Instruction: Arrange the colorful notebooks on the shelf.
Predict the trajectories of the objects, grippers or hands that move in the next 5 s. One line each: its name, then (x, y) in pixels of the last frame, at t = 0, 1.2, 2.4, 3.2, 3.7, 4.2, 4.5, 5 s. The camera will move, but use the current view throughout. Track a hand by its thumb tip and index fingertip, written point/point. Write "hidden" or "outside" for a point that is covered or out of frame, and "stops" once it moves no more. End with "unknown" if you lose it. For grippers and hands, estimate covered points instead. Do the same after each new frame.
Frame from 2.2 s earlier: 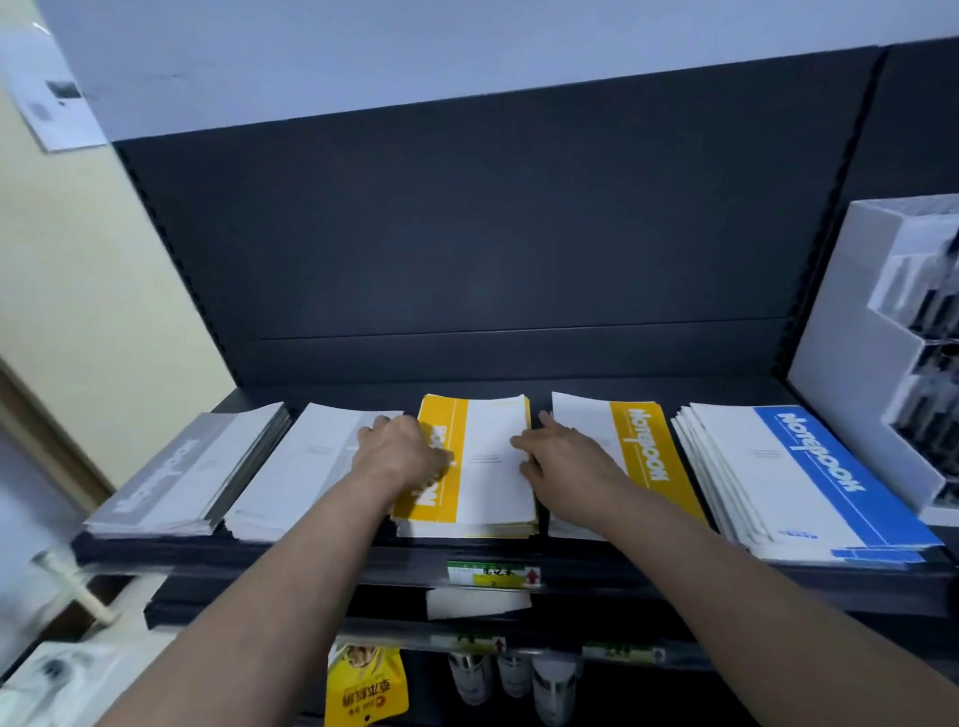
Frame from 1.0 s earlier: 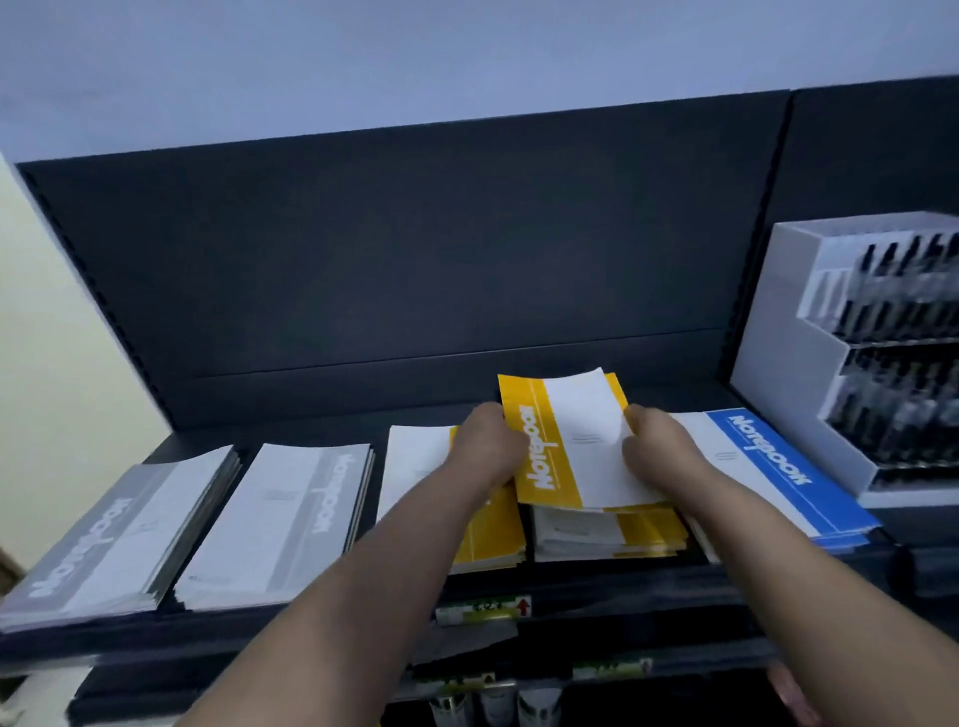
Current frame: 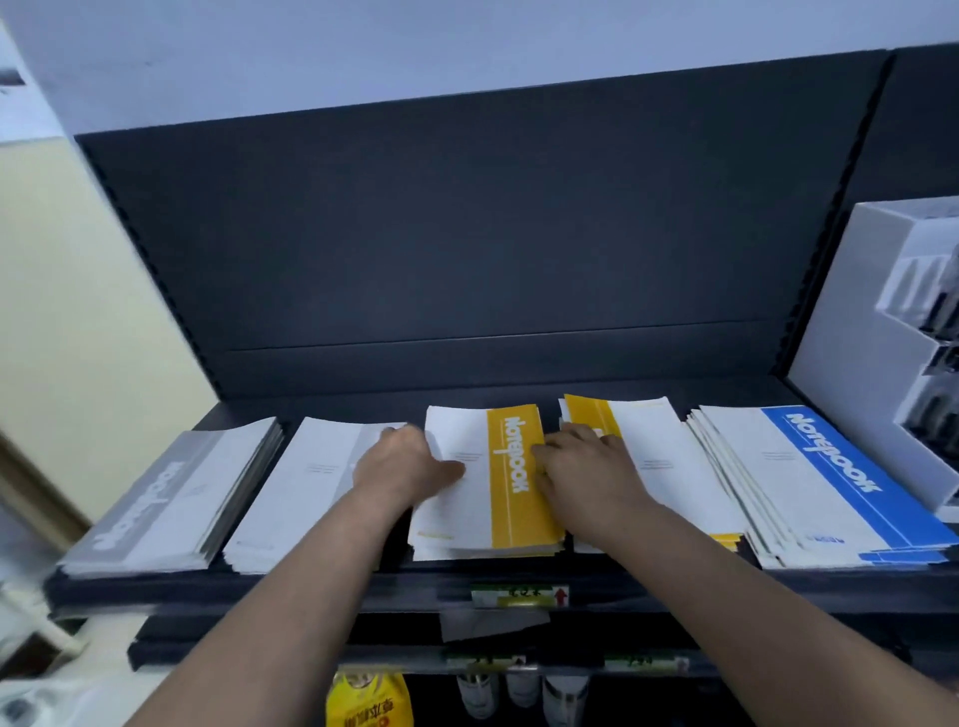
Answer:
stack of yellow and white notebooks: (485, 477) (447, 427) (656, 478) (640, 459) stops
stack of blue and white notebooks: (809, 480) (809, 480) (809, 480) (802, 480) (801, 483) (800, 482) (802, 474) (791, 422)
left hand: (457, 464)/(422, 454) (417, 407)/(399, 408) (668, 411)/(662, 396) (742, 437)/(729, 426) (795, 456)/(761, 449) (773, 459)/(771, 454) (770, 437)/(757, 425) (752, 416)/(730, 390)
right hand: (546, 471)/(535, 452) (499, 438)/(519, 388) (786, 478)/(753, 443) (810, 489)/(792, 478) (833, 493)/(819, 474) (847, 504)/(828, 476) (855, 500)/(837, 471) (848, 455)/(901, 393)

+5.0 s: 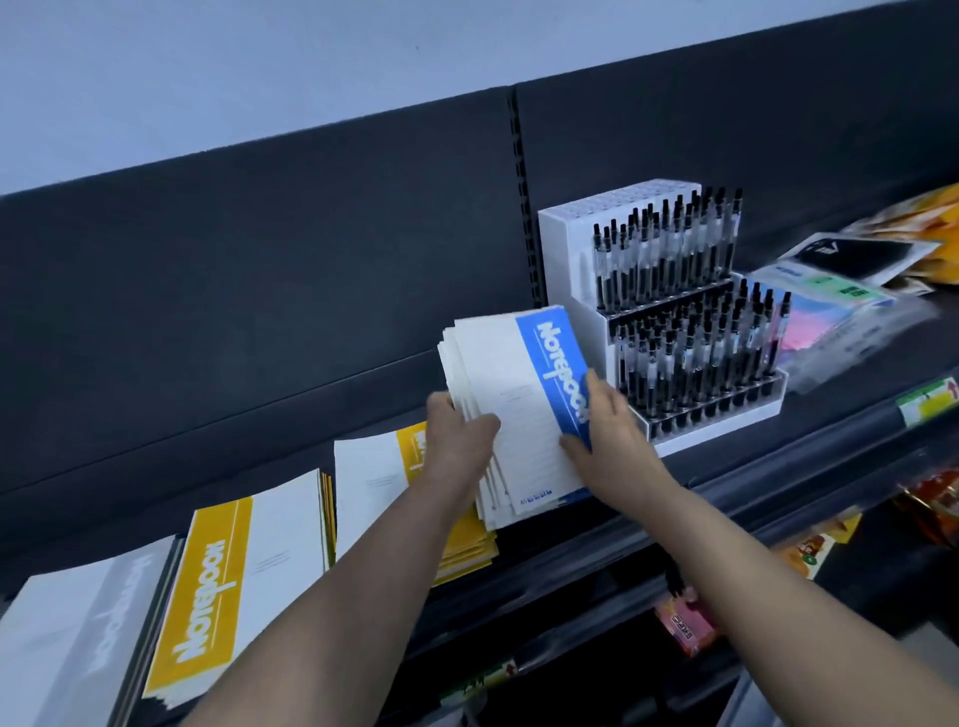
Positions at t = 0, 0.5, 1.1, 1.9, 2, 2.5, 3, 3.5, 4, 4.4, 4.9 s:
stack of yellow and white notebooks: (402, 495) (402, 495) (402, 495) (402, 495) (402, 495) (402, 495) (402, 495) (402, 495) (403, 505) (418, 507) (426, 500)
stack of blue and white notebooks: (527, 414) (556, 401) (534, 383) (552, 460) (552, 463) (547, 468) (547, 467) (548, 466) (566, 456) stops
left hand: (488, 422)/(470, 402) (516, 421)/(510, 387) (502, 416)/(484, 379) (515, 470)/(467, 404) (519, 472)/(474, 417) (529, 470)/(499, 448) (532, 483)/(501, 454) (480, 450)/(462, 432) (380, 504)/(373, 496) (384, 510)/(382, 500) (204, 562)/(196, 549)
right hand: (564, 433)/(590, 366) (606, 432)/(650, 355) (595, 422)/(605, 326) (612, 454)/(575, 423) (611, 454)/(576, 424) (563, 465)/(551, 446) (563, 476)/(560, 445) (539, 475)/(530, 446) (440, 506)/(455, 459) (466, 507)/(465, 489) (289, 521)/(287, 477)

